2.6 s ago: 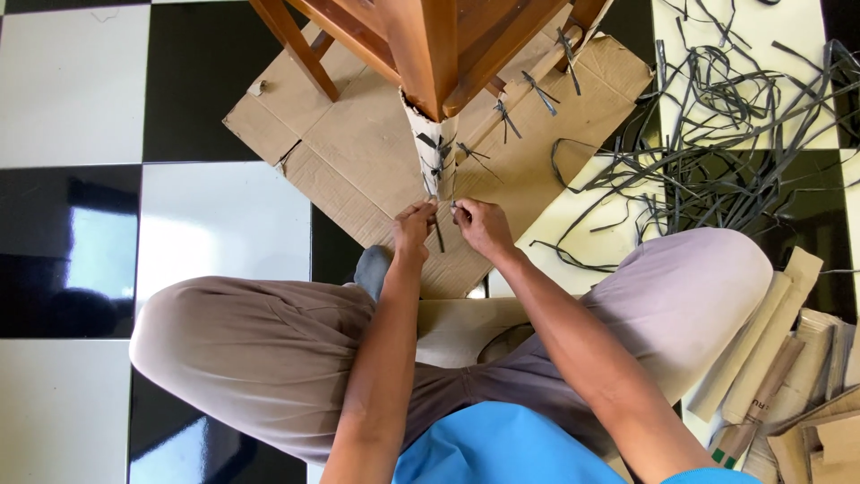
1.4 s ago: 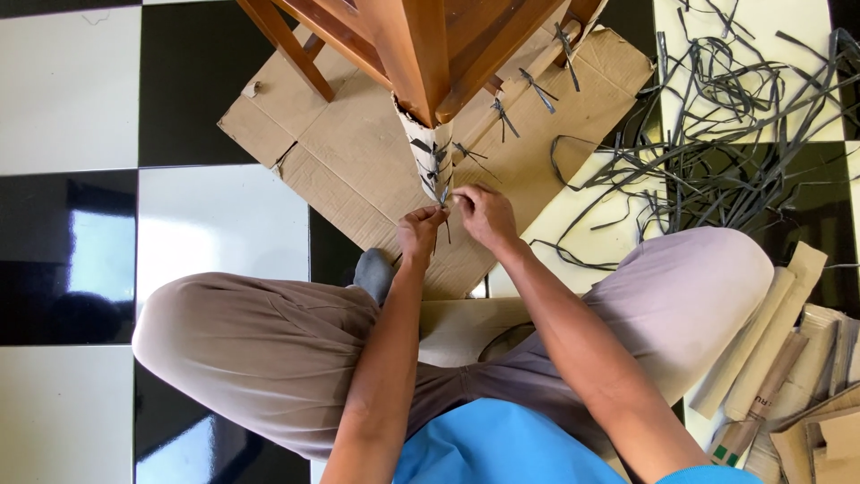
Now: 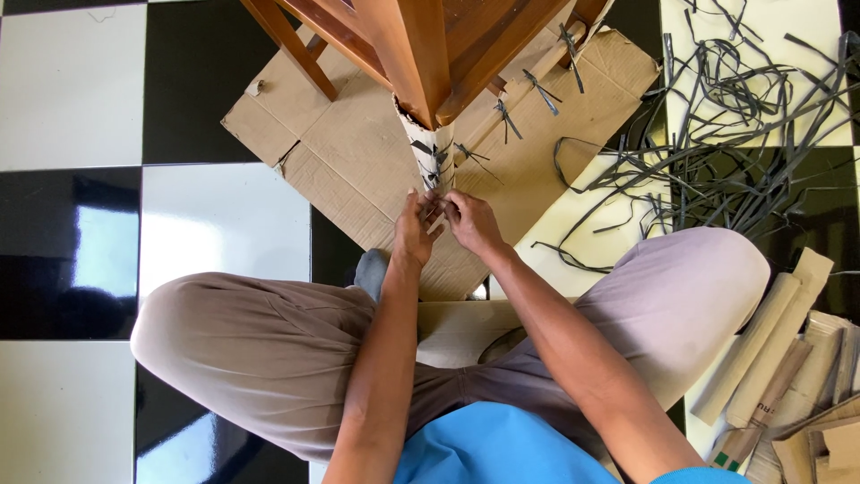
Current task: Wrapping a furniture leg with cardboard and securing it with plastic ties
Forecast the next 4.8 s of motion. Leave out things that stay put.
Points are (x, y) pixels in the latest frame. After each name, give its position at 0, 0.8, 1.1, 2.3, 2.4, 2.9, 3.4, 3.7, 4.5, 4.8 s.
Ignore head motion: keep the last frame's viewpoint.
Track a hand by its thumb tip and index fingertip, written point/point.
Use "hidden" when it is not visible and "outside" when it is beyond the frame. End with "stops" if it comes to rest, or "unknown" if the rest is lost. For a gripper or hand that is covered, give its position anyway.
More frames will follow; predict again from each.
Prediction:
left hand: (411, 188)/(433, 193) (438, 213)/(437, 200) (428, 203)/(426, 200) (418, 188)/(416, 189) (420, 192)/(420, 191) (447, 200)/(445, 200) (449, 211)/(448, 204) (450, 220)/(451, 210) (423, 188)/(427, 194) (434, 193)/(436, 199)
right hand: (446, 205)/(446, 208) (446, 204)/(441, 203) (449, 199)/(446, 192) (468, 186)/(465, 195) (471, 186)/(468, 195) (460, 217)/(456, 223) (445, 203)/(447, 197) (447, 200)/(449, 199) (445, 203)/(443, 198) (443, 203)/(441, 199)

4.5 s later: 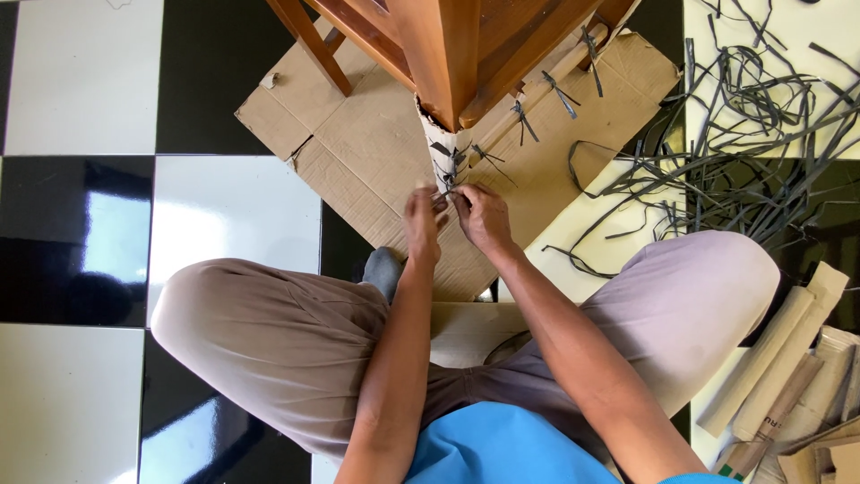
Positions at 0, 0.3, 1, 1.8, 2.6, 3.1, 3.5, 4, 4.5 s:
black plastic tie: (447, 194) (446, 194) (447, 191) (450, 192) (450, 190) (452, 186) (451, 184) (446, 170) (446, 170)
left hand: (432, 183)/(436, 190) (443, 189)/(444, 195) (447, 194)/(445, 197) (447, 202)/(443, 192) (447, 200)/(448, 196) (444, 198)/(445, 195) (446, 199)/(449, 197) (451, 202)/(454, 202) (480, 235)/(478, 232)
right hand: (453, 199)/(452, 194) (452, 199)/(450, 195) (456, 199)/(451, 195) (462, 203)/(451, 197) (463, 197)/(458, 190) (465, 185)/(467, 177) (462, 184)/(467, 175) (504, 160)/(489, 170) (521, 208)/(524, 210)

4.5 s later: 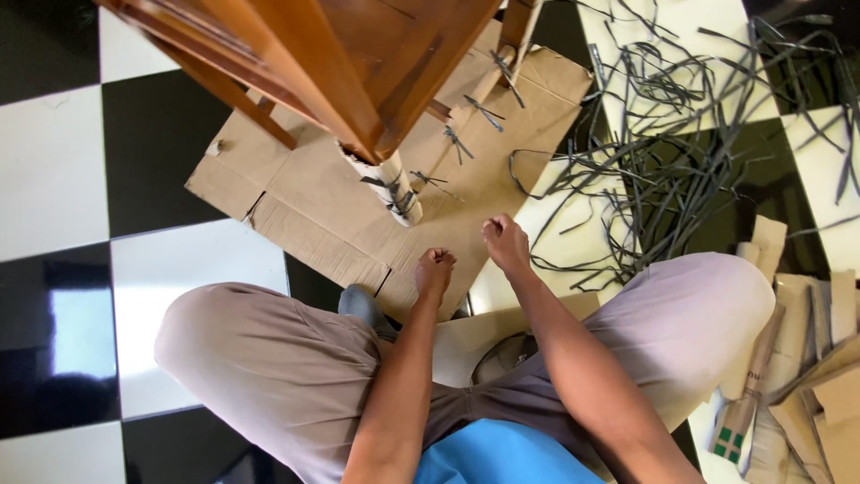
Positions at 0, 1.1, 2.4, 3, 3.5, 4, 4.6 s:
black plastic tie: hidden (516, 256) (461, 294) (461, 269) (453, 243) (436, 242) (439, 240)
left hand: (453, 256)/(451, 254) (480, 275)/(479, 274) (458, 251)/(467, 259) (462, 260)/(468, 263) (444, 260)/(447, 261) (383, 228)/(380, 219) (361, 218)/(363, 213)
right hand: (483, 225)/(488, 226) (538, 247)/(554, 228) (463, 310)/(468, 316) (461, 247)/(460, 245) (466, 220)/(467, 216) (431, 212)/(429, 203) (427, 211)/(426, 206)

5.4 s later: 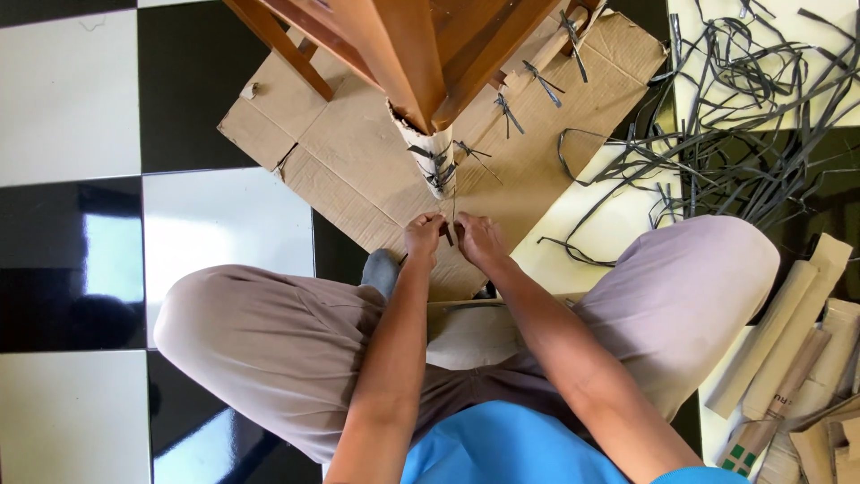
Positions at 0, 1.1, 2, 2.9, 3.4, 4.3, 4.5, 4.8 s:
left hand: (440, 215)/(440, 216) (445, 231)/(445, 227) (416, 211)/(434, 215) (437, 228)/(436, 222) (413, 213)/(413, 215) (454, 224)/(448, 225) stops
right hand: (466, 229)/(461, 230) (443, 220)/(441, 207) (439, 219)/(437, 218) (451, 222)/(445, 217) (467, 188)/(465, 204) (458, 231)/(458, 227) (453, 237)/(451, 233) (456, 215)/(460, 212)

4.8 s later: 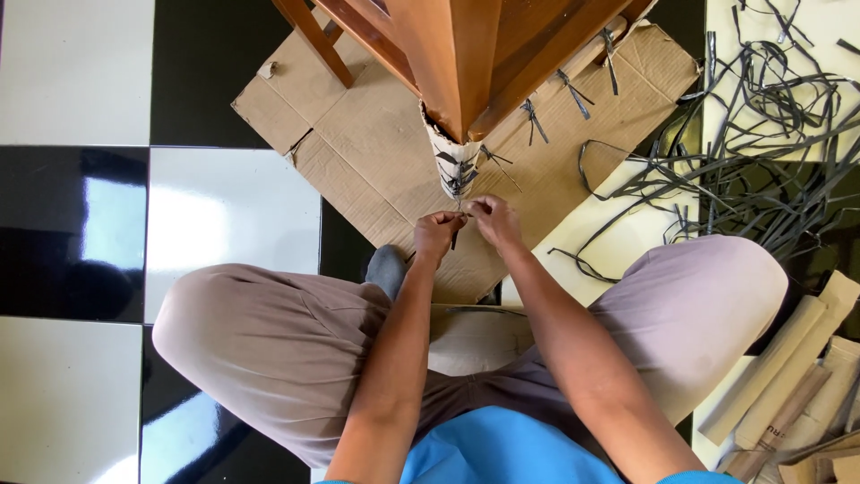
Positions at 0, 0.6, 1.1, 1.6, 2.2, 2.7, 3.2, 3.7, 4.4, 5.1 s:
black plastic tie: (460, 215) (455, 211) (454, 205) (456, 203) (456, 202) (457, 202) (455, 204) (453, 199) stops
left hand: (463, 223)/(461, 218) (455, 220)/(448, 211) (448, 206)/(451, 210) (454, 205)/(452, 207) (452, 207)/(452, 208) (454, 213)/(452, 205) (451, 210)/(449, 204) (447, 203)/(448, 206) (452, 199)/(454, 199) (453, 210)/(453, 205)

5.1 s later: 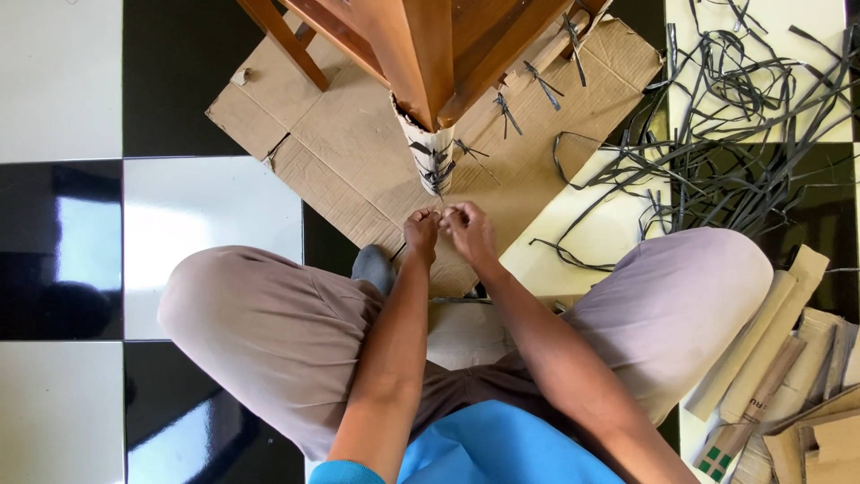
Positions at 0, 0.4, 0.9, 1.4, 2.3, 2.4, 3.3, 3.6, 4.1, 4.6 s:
black plastic tie: (441, 203) (445, 196) (446, 186) (439, 187) (428, 193) (428, 193) hidden hidden hidden hidden
wooden furniture piece with cardboard-wrapped leg: (423, 52) (423, 52) (423, 52) (423, 52) (423, 52) (423, 52) outside outside outside outside
large flat cardboard sheet: (402, 148) (402, 148) (402, 148) (402, 148) (402, 148) (402, 148) (391, 125) (414, 110) (405, 113) (391, 98)
left hand: (436, 216)/(436, 210) (438, 211)/(440, 211) (454, 196)/(454, 193) (438, 189)/(445, 191) outside outside outside outside outside outside
right hand: (446, 210)/(447, 209) (491, 192)/(485, 192) (488, 210)/(480, 210) (481, 209)/(474, 209) (427, 124)/(524, 53) (429, 116)/(523, 46) (409, 89)/(518, 11) (429, 70)/outside (435, 70)/(512, 7) (470, 5)/outside

